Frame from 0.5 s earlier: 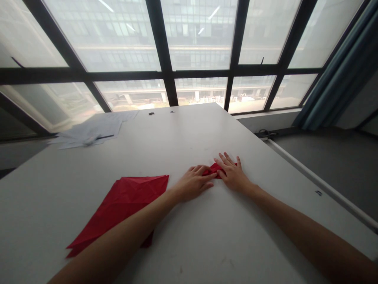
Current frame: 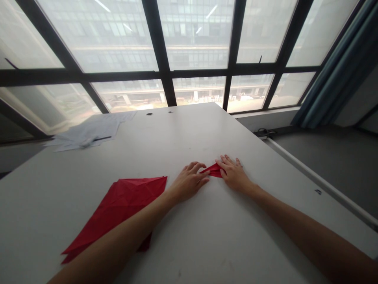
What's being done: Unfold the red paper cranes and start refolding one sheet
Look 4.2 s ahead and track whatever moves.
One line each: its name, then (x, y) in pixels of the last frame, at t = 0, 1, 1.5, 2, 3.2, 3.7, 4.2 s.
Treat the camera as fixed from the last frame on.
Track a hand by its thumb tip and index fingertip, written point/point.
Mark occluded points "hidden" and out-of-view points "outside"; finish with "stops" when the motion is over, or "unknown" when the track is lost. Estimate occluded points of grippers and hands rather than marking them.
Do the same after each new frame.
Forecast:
small folded red paper: (216, 170) (216, 170) (217, 170) (213, 173) stops
left hand: (208, 179)/(212, 175) (201, 171)/(199, 178) (210, 183)/(214, 171) (209, 181)/(213, 170) (211, 183)/(214, 180) (208, 182)/(213, 178) (210, 178)/(211, 178)
right hand: (222, 169)/(216, 161) (221, 169)/(216, 161) (221, 169)/(217, 167) (215, 179)/(216, 178) (220, 178)/(217, 177) (219, 179)/(215, 175) (219, 175)/(216, 177)

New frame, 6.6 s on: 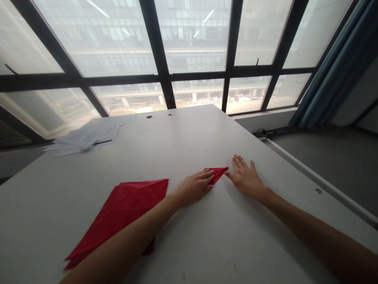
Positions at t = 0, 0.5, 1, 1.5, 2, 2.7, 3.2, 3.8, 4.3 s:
left hand: (213, 187)/(219, 175) (212, 186)/(218, 175) (212, 186)/(219, 174) (214, 187)/(220, 177) (213, 187)/(218, 177) (210, 187)/(212, 171) (210, 182)/(213, 180) (208, 181)/(208, 173) (209, 183)/(208, 176)
right hand: (226, 173)/(229, 160) (228, 166)/(226, 169) (230, 164)/(230, 167) (213, 186)/(215, 169) (223, 176)/(231, 163) (211, 187)/(215, 169) (218, 174)/(216, 167) (220, 177)/(219, 173) (222, 178)/(220, 173)

